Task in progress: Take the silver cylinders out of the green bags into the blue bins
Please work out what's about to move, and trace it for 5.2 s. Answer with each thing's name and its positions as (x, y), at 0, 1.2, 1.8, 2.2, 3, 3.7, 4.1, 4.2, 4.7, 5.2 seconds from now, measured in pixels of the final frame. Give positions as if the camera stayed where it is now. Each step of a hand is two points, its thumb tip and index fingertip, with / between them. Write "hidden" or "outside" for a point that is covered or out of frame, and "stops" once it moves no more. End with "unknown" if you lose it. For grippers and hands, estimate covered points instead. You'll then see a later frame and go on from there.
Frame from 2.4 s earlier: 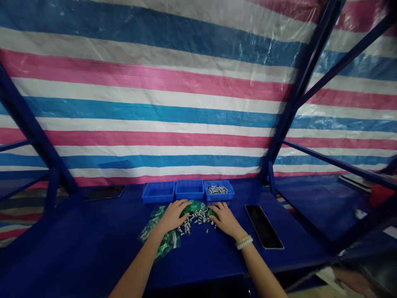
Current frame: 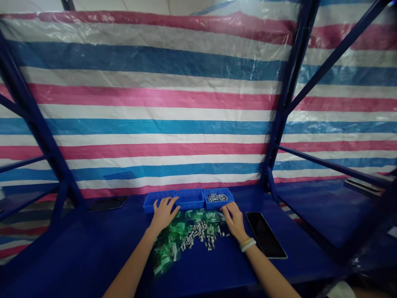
pile of green plastic bags: (172, 236) (163, 239) (161, 227) stops
small silver cylinder: hidden hidden hidden hidden (193, 205) (192, 206) (192, 210) (191, 210) (194, 211) (188, 193)
left hand: (178, 205)/(179, 198) (183, 235)/(187, 227) (194, 221)/(200, 216) (197, 216)/(201, 212) (192, 209)/(192, 205) (191, 212)/(191, 207) (192, 212)/(192, 210) (192, 213)/(192, 210) (192, 212)/(193, 212) (187, 196)/(188, 195)
right hand: (224, 207)/(221, 212) (214, 253)/(207, 250) (205, 248)/(203, 246) (202, 241)/(199, 241) (194, 206)/(193, 205) (194, 208)/(193, 210) (194, 208)/(193, 211) (194, 209)/(193, 212) (195, 206)/(196, 215) (200, 201)/(201, 210)

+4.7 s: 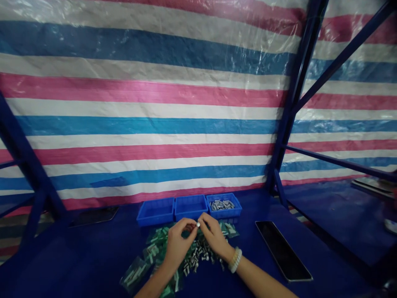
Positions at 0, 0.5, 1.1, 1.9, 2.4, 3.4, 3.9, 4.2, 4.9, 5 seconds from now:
small silver cylinder: (198, 224) (190, 203) (193, 206) stops
small silver cylinder: hidden hidden hidden (198, 230) (200, 222) (194, 207) hidden hidden hidden hidden
left hand: (196, 226)/(197, 226) (189, 206)/(190, 204) (190, 216)/(194, 216) (193, 218)/(194, 217) (200, 223)/(198, 220) (195, 209)/(194, 207) (194, 239)/(197, 239) (194, 268)/(197, 260) (200, 263)/(198, 260) (200, 262)/(199, 260)
right hand: (199, 219)/(201, 229) (206, 212)/(206, 223) (204, 243)/(202, 248) (197, 237)/(195, 235) (199, 224)/(200, 222) (204, 216)/(202, 224) (204, 214)/(202, 222) (206, 221)/(205, 230) stops

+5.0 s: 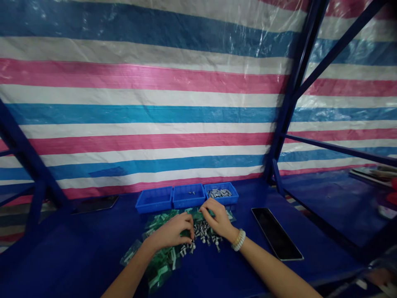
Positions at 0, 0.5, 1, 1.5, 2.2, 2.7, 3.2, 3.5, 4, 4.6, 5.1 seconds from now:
small silver cylinder: hidden hidden (200, 257) (195, 216) (198, 213) (195, 210) hidden hidden hidden hidden hidden
small silver cylinder: hidden hidden hidden hidden hidden hidden hidden hidden (200, 235) (198, 205) (198, 209)
left hand: (195, 244)/(194, 243) (192, 222)/(195, 224) (200, 265)/(202, 263) (196, 219)/(195, 221) (201, 222)/(197, 212) (195, 211)/(194, 208) (195, 212)/(198, 209) (197, 236)/(198, 233) (198, 236)/(199, 237) (195, 208)/(194, 203) (197, 210)/(196, 206)
right hand: (203, 208)/(202, 216) (201, 213)/(196, 209) (205, 207)/(200, 205) (202, 210)/(198, 208) (200, 212)/(200, 214) (198, 210)/(198, 218) (204, 202)/(202, 209) (205, 202)/(203, 209) (205, 203)/(203, 209) (203, 209)/(200, 206) (201, 210)/(198, 210)

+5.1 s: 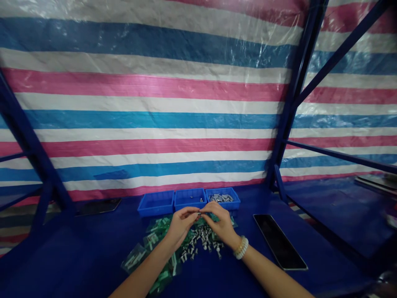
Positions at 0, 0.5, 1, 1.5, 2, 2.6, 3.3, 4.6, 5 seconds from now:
small silver cylinder: hidden hidden hidden hidden (200, 235) (200, 215) hidden hidden hidden
small silver cylinder: hidden hidden hidden hidden hidden hidden hidden (198, 224) (200, 244)
left hand: (199, 214)/(198, 210) (204, 218)/(200, 215) (193, 193)/(196, 188) (190, 219)/(196, 219) (193, 218)/(198, 220) (200, 219)/(200, 215) (189, 202)/(194, 197) (185, 222)/(190, 212) (199, 247)/(198, 242)
right hand: (203, 214)/(200, 214) (205, 212)/(204, 217) (210, 205)/(205, 206) (206, 226)/(201, 228) (204, 235)/(201, 238) (202, 213)/(201, 215) (203, 214)/(199, 217) (198, 226)/(198, 225) (202, 248)/(198, 243)

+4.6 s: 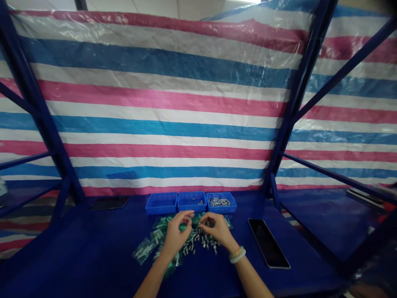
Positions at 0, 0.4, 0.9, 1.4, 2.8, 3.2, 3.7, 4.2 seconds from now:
small silver cylinder: (200, 223) (201, 240) (201, 246) (199, 207) hidden hidden hidden hidden
small silver cylinder: hidden hidden hidden hidden (201, 252) (201, 252) (197, 226) hidden
left hand: (189, 221)/(194, 213) (201, 242)/(199, 239) (202, 249)/(199, 243) (199, 209)/(200, 206) (200, 258)/(199, 254) (199, 258)/(198, 250) (197, 225)/(199, 222) (187, 234)/(188, 229)
right hand: (200, 225)/(200, 224) (203, 243)/(200, 240) (204, 243)/(203, 246) (204, 243)/(198, 248) (200, 251)/(200, 250) (204, 252)/(200, 253) (199, 254)/(193, 254) (200, 257)/(193, 261)

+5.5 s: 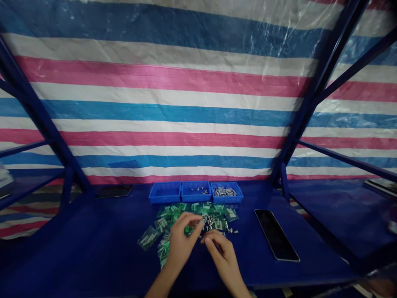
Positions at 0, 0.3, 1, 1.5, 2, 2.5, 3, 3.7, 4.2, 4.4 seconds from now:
left hand: (202, 219)/(203, 218) (198, 191)/(196, 184) (181, 241)/(187, 221) (184, 232)/(186, 218) (180, 226)/(184, 215) (181, 229)/(188, 219) (181, 230)/(189, 221) (188, 210)/(197, 200) (199, 208)/(200, 202) (202, 208)/(202, 206)
right hand: (206, 237)/(202, 246) (214, 236)/(210, 243) (199, 247)/(189, 242) (202, 231)/(191, 224) (191, 238)/(187, 233) (188, 249)/(185, 245) (178, 253)/(179, 252) (209, 213)/(205, 210) (204, 204)/(204, 205) (205, 203)/(204, 208)

